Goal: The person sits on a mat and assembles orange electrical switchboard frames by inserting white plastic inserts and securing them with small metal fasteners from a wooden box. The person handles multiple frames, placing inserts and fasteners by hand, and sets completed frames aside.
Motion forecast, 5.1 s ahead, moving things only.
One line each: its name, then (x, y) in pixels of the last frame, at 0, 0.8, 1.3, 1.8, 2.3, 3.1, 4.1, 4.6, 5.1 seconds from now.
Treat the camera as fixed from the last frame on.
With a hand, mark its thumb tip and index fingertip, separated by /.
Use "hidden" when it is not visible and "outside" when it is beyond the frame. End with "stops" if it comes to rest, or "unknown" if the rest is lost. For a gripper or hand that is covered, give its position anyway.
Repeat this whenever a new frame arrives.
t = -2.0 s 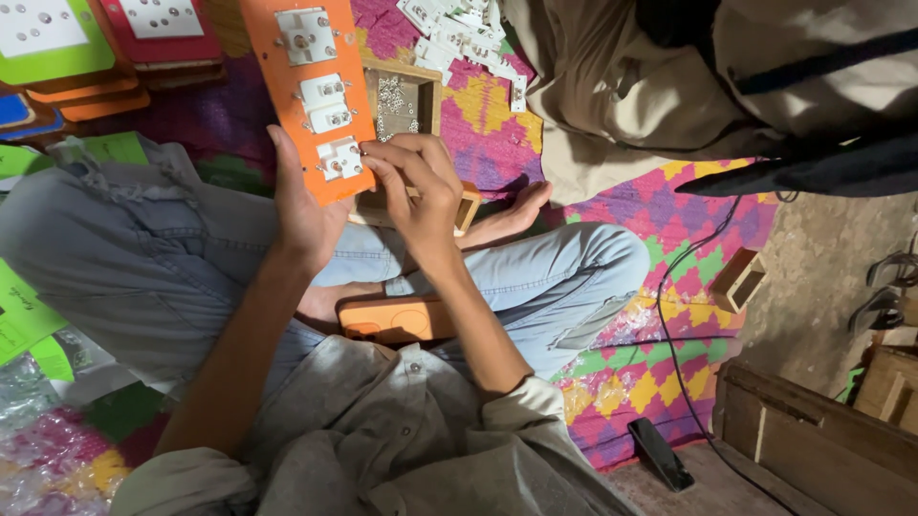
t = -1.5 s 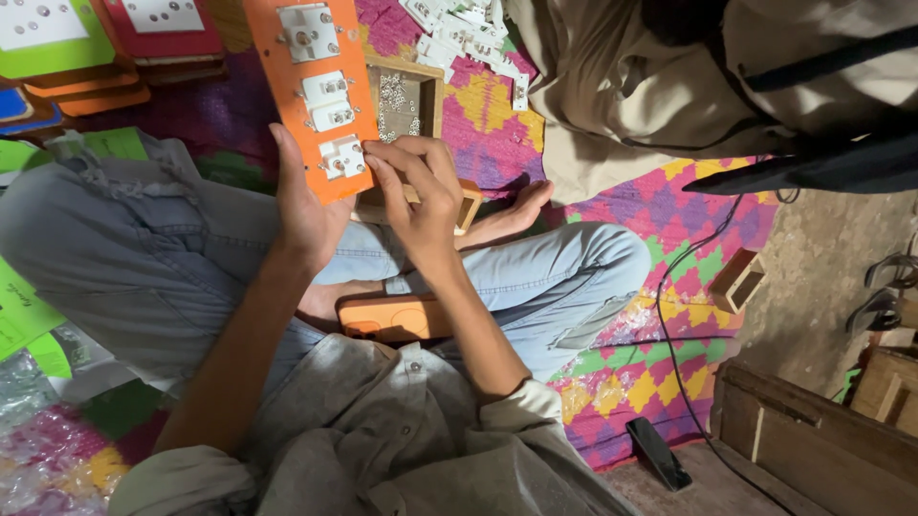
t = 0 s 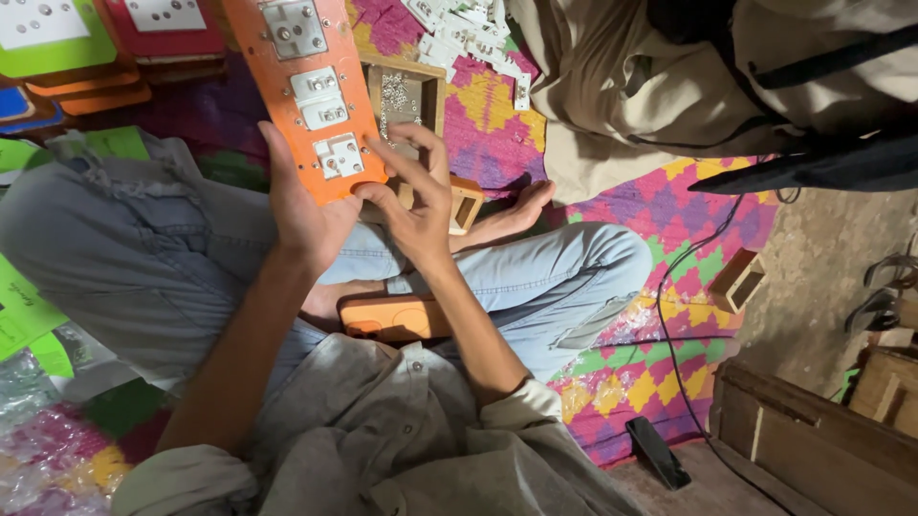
orange faceplate with white sockets and switches: (310, 77) (313, 79) (310, 79) (315, 80) (319, 81) (433, 156) (469, 177) (405, 204) (396, 195)
wooden switchboard box with orange sides: (438, 202) (438, 202) (438, 202) (438, 202) (438, 202) (438, 202) (438, 202) (438, 202) (399, 197)
left hand: (257, 131)/(327, 96) (261, 131)/(330, 95) (259, 129)/(331, 95) (256, 123)/(347, 97) (263, 132)/(343, 102) (418, 200)/(349, 113) (400, 198)/(398, 192) (352, 140)/(338, 138) (392, 187)/(359, 160)
right hand: (355, 195)/(378, 149) (357, 189)/(383, 164) (359, 187)/(388, 172) (358, 190)/(379, 157) (358, 190)/(383, 156) (478, 182)/(450, 161) (482, 170)/(480, 164) (409, 206)/(421, 172) (400, 188)/(440, 163)

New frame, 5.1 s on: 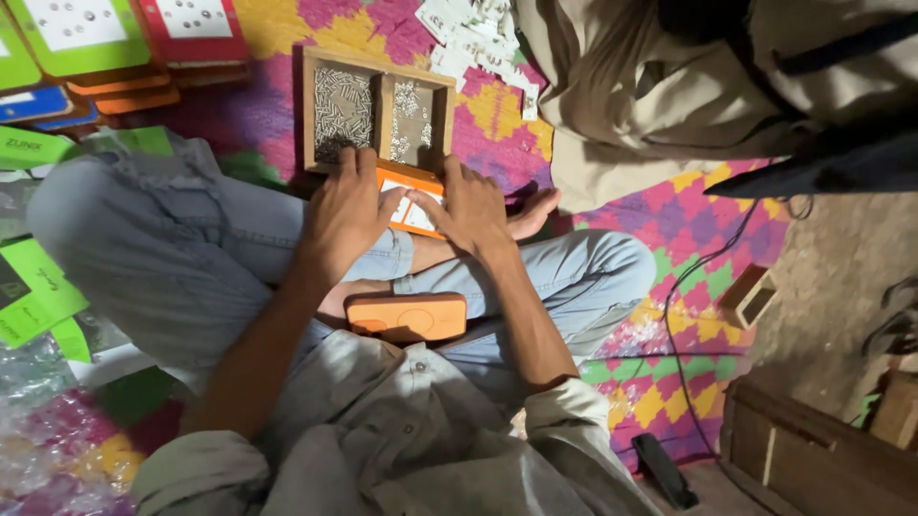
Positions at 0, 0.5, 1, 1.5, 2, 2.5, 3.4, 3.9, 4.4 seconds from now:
orange faceplate with white sockets and switches: (406, 202) (430, 141) (242, 50) outside (21, 15) stops
wooden switchboard box with orange sides: (406, 196) (366, 162) (123, 105) outside outside outside hidden hidden hidden
orange faceplate with three cutouts: hidden outside outside outside outside outside (398, 166) (410, 190) (424, 205)
wooden switchboard box with orange sides: hidden outside outside outside outside outside (398, 170) (412, 192) (427, 204)
left hand: (401, 191)/(370, 164) (411, 151)/(394, 123) (168, 158)/(143, 67) (137, 140)/(186, 72) (192, 119)/(257, 103) (221, 114)/(281, 111) (300, 115)/(307, 130) (334, 124)/(328, 129) (350, 133)/(348, 136)
right hand: (410, 192)/(449, 170) (418, 151)/(434, 130) (238, 160)/outside (38, 60)/outside outside outside (421, 204)/(426, 131) (434, 228)/(439, 160) (440, 250)/(457, 179)

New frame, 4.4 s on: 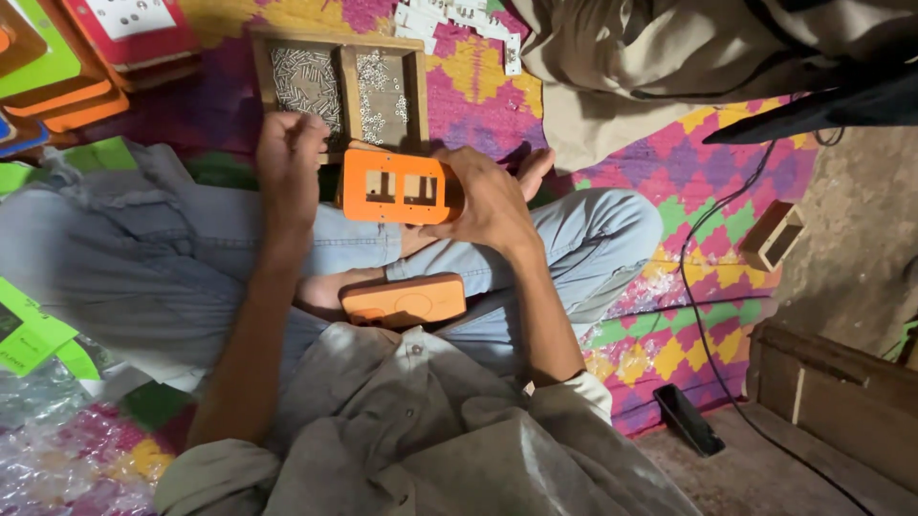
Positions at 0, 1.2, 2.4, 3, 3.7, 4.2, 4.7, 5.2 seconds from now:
orange faceplate with three cutouts: (406, 188) (421, 134) (401, 193) (399, 177) (360, 129) (356, 127) (352, 126) (360, 129)
wooden switchboard box with orange sides: (406, 188) (396, 146) (411, 199) (415, 191) stops
pile of white plastic inserts: (452, 17) (452, 17) (452, 17) (452, 17) (452, 17) (452, 17) (452, 17) outside
left hand: (317, 120)/(316, 123) (369, 158)/(309, 105) (386, 166)/(364, 149) (368, 155)/(379, 150) (270, 107)/(317, 106) (262, 109)/(311, 108) (256, 111)/(313, 110) (274, 114)/(322, 118)
right hand: (429, 233)/(437, 156) (417, 202)/(457, 143) (440, 234)/(441, 164) (431, 218)/(429, 126) (433, 56)/(410, 24) (471, 24)/outside (476, 24)/(476, 10) outside

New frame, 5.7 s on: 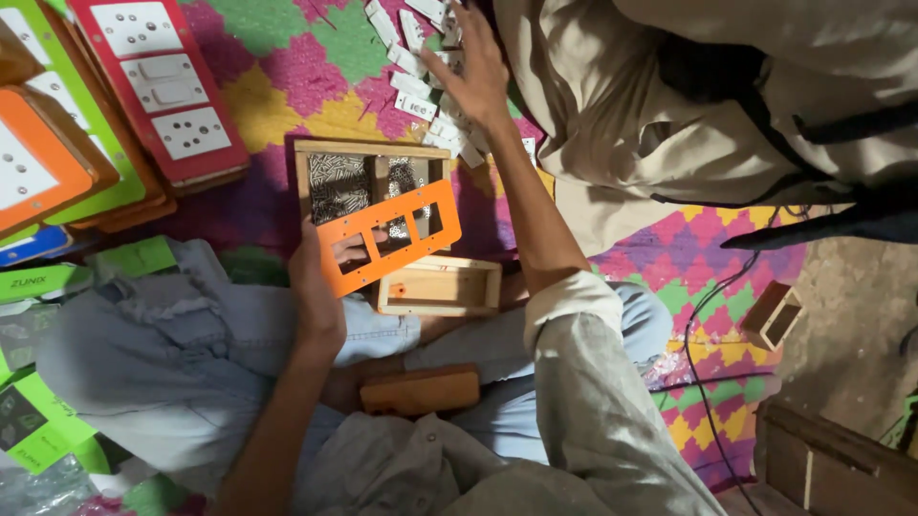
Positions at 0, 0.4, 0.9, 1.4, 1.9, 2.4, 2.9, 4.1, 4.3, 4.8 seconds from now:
orange faceplate with three cutouts: (389, 235) (389, 238) (381, 236) (381, 231) (406, 226) (422, 224) (423, 227) (435, 248) (433, 248) (268, 188)
white square socket insert: hidden hidden hidden (558, 109) (420, 258) (401, 256) (430, 266) (397, 259) (395, 257) (237, 226)
pile of white plastic inserts: (427, 83) (456, 116) stops
left hand: (308, 225)/(346, 215) (302, 229)/(349, 226) (293, 227)/(347, 224) (295, 227)/(346, 218) (334, 233)/(375, 211) (347, 237)/(391, 217) (345, 239)/(389, 221) (365, 233)/(388, 229) (402, 260)/(394, 231) (238, 217)/(202, 201)
right hand: (413, 49)/outside (445, 37)/(443, 18) (435, 109)/(408, 68) (534, 105)/(550, 90) (404, 289)/(433, 219) (406, 273)/(411, 233) (441, 264)/(442, 230) (479, 223)/(495, 193) (484, 217)/(495, 186) (389, 223)/(383, 203)

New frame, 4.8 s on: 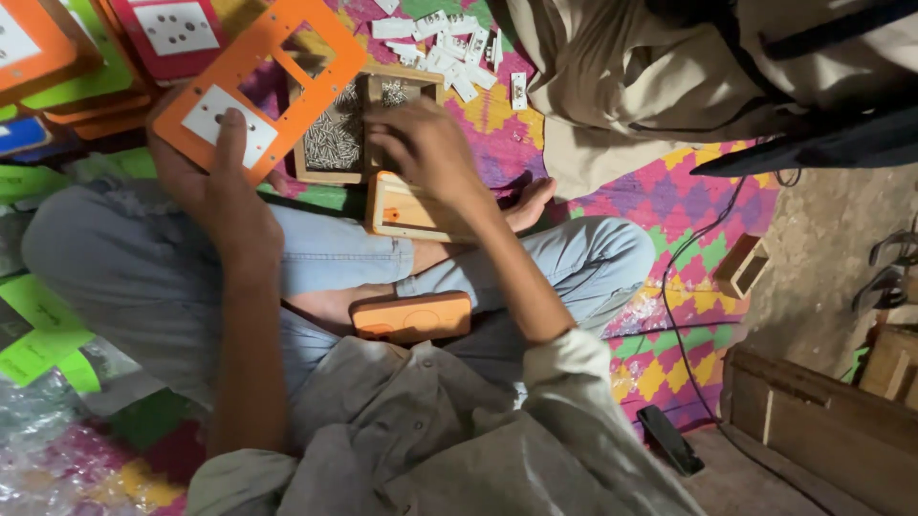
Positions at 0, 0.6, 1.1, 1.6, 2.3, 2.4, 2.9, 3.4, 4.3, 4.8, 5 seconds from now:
orange faceplate with three cutouts: (261, 89) (302, 106) (319, 107) (403, 156) (426, 170) (426, 170) (432, 175) (431, 178) (434, 179) (433, 166) (452, 157)
white square socket insert: (229, 126) (267, 133) (282, 133) (369, 164) (397, 176) (398, 177) (402, 187) (403, 187) (408, 193) (392, 166) (406, 155)
left hand: (231, 116)/(193, 96) (272, 124)/(244, 97) (287, 126)/(263, 99) (378, 162)/(368, 129) (411, 177)/(398, 143) (411, 178)/(399, 144) (417, 192)/(410, 155) (422, 193)/(412, 158) (424, 193)/(418, 159) (407, 180)/(359, 112) (433, 199)/(408, 128)
right hand: (381, 143)/(375, 122) (325, 122)/(321, 104) (370, 104)/(372, 87) (506, 137)/(501, 130) (402, 179)/(407, 163) (404, 178)/(409, 164) (410, 188)/(418, 177) (411, 187)/(424, 173) (410, 183)/(432, 161) (482, 138)/(476, 142) (503, 131)/(497, 136)

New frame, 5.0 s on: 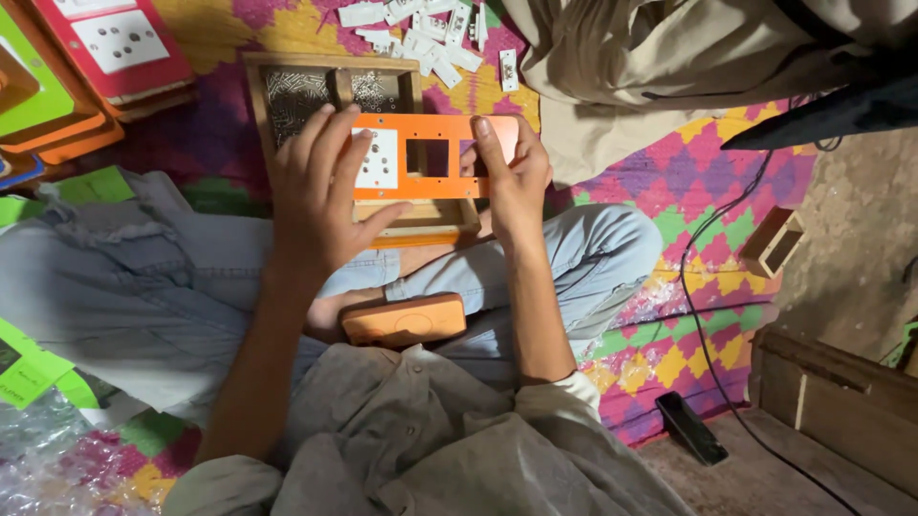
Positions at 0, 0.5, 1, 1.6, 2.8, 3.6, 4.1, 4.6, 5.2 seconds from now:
orange faceplate with three cutouts: (425, 156) (368, 126) (166, 86) (219, 92) (290, 104) (304, 111) (334, 112) (312, 111) (305, 111)
white square socket insert: (374, 158) (315, 164) (231, 145) (264, 153) (318, 162) (326, 169) (340, 174) (332, 169) (328, 172)
left hand: (407, 202)/(367, 131) (362, 192)/(307, 146) (156, 157)/(229, 107) (183, 149)/(275, 114) (254, 150)/(300, 118) (267, 161)/(311, 119) (305, 168)/(331, 138) (279, 165)/(324, 127) (261, 155)/(310, 114)
right hand: (480, 123)/(476, 127) (526, 113)/(473, 110) (394, 140)/(372, 126) (382, 149)/(377, 143) (363, 170)/(356, 149) (358, 168)/(355, 155) (368, 167)/(367, 161) (362, 168)/(361, 155) (358, 170)/(361, 157)

